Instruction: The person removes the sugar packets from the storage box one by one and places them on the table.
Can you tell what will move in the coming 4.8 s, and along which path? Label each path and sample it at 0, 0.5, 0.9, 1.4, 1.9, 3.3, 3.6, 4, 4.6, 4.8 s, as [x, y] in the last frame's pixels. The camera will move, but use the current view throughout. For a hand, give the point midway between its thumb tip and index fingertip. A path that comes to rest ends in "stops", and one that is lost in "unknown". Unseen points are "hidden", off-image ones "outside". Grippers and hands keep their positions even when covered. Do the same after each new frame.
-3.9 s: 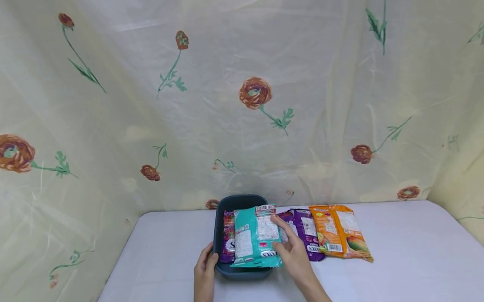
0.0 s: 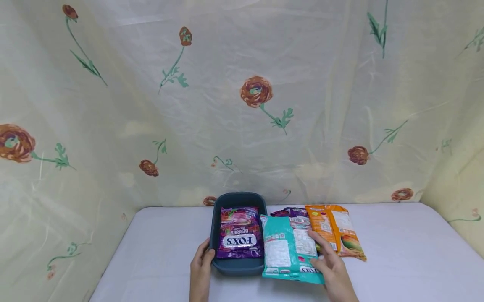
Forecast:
teal candy packet: [290, 249] [297, 255] [302, 263] [303, 271] [304, 276] stops
right hand: [314, 237] [320, 242] [322, 248] [324, 260] [321, 265] [330, 258] [328, 252] [316, 249] [298, 241] [293, 239]

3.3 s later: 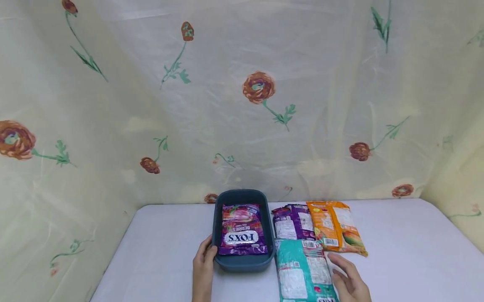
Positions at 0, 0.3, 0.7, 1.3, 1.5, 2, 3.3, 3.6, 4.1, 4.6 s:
right hand: [332, 255] [330, 248] [318, 245] [300, 238] [295, 236] [281, 227] [257, 220] [256, 218] [255, 217] [254, 215]

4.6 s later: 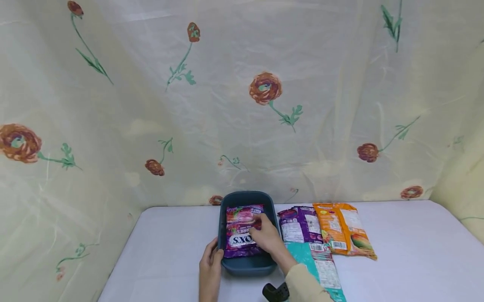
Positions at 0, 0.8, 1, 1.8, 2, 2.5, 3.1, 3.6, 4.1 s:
purple Fox's Berries candy packet: [246, 231] [245, 234] [245, 235] [246, 234] [245, 231] [246, 229] [250, 231] [254, 233] [260, 235]
right hand: [260, 217] [258, 214] [258, 214] [260, 211] [261, 210] [266, 208] [271, 209] [276, 211] [282, 214]

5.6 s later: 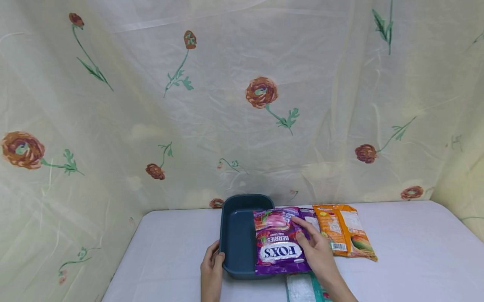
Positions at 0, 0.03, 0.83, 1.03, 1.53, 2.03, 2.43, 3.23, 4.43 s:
purple Fox's Berries candy packet: [280, 242] [281, 241] [298, 247] [305, 250] [311, 255] [320, 255] [330, 262] [349, 274] [359, 278]
right hand: [299, 219] [300, 219] [317, 223] [323, 226] [330, 230] [337, 230] [346, 236] [367, 250] [372, 258]

